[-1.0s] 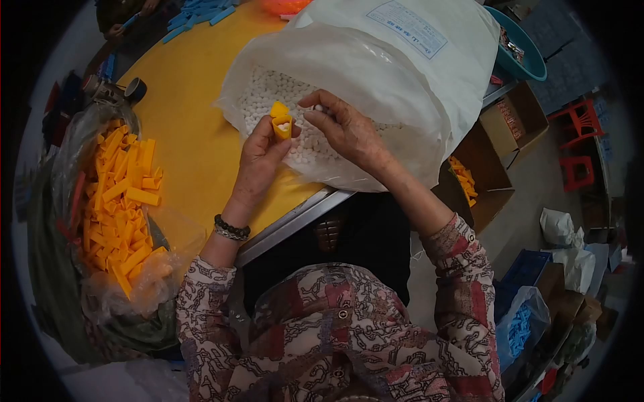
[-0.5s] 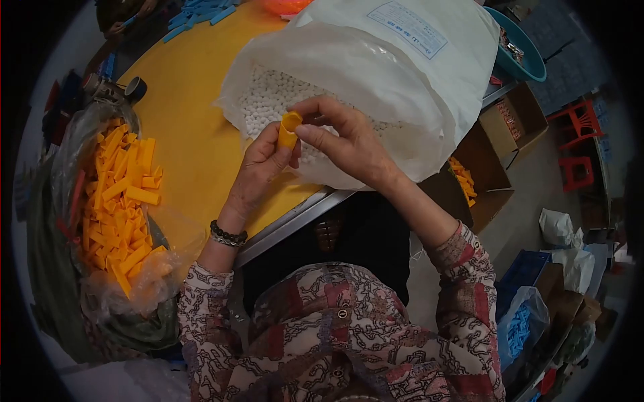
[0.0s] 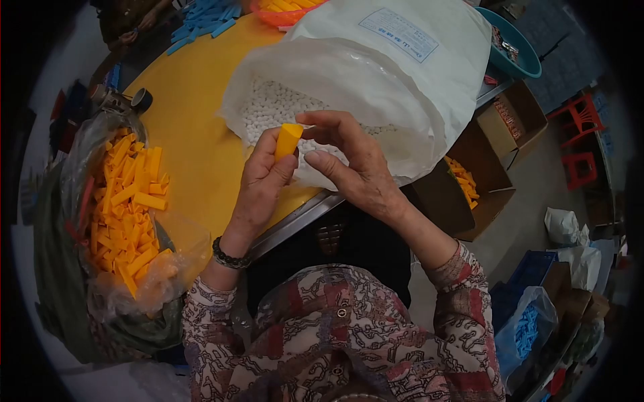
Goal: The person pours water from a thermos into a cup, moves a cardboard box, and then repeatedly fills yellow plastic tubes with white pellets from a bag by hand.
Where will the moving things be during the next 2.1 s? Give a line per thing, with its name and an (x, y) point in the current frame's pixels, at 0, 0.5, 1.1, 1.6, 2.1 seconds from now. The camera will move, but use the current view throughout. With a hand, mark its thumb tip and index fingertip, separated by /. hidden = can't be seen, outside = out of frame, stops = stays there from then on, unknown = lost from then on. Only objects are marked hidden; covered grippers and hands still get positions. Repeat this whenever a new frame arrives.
yellow plastic tube: (288, 142) (492, 183) hidden hidden hidden
yellow plastic tube: hidden hidden (181, 170) (262, 144) (303, 123)
left hand: (293, 152)/(297, 134) (169, 164)/(168, 153) (178, 178)/(178, 168) (261, 155)/(258, 141) (301, 137)/(299, 123)
right hand: (310, 154)/(307, 127) (511, 176)/(508, 171) (466, 163)/(471, 143) (339, 148)/(332, 122) (328, 136)/(323, 111)

